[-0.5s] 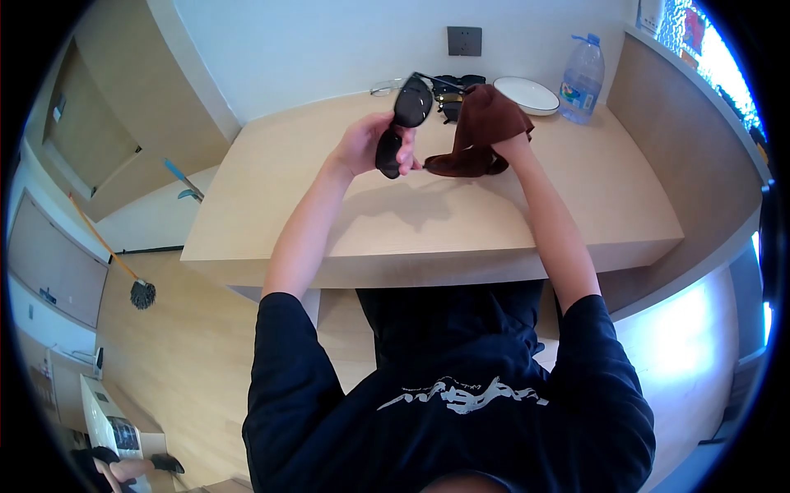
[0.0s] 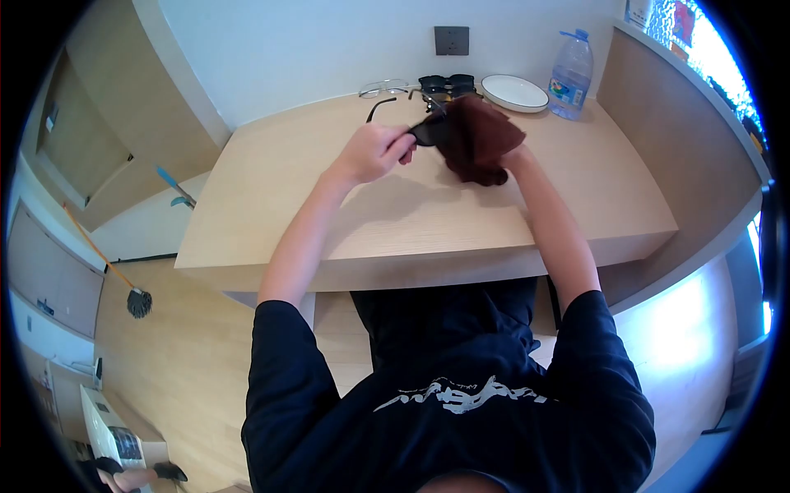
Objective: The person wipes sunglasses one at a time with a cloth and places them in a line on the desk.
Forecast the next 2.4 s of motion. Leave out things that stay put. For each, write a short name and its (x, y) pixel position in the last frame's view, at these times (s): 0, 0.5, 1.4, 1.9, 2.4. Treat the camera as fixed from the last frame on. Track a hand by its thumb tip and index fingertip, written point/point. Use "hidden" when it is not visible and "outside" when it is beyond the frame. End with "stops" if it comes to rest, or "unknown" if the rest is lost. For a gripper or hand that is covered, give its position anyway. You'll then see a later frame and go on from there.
black sunglasses: (427, 131) (420, 142) (426, 154) (447, 186) (432, 162)
brown cleaning cloth: (476, 139) (452, 141) (457, 140) (466, 139) (462, 132)
left hand: (410, 137)/(407, 150) (420, 145)/(410, 155) (425, 161)/(408, 161) (445, 195)/(427, 189) (432, 169)/(414, 165)
right hand: (460, 141)/(451, 117) (430, 146)/(425, 138) (458, 106)/(446, 117) (476, 95)/(463, 103) (465, 98)/(450, 109)

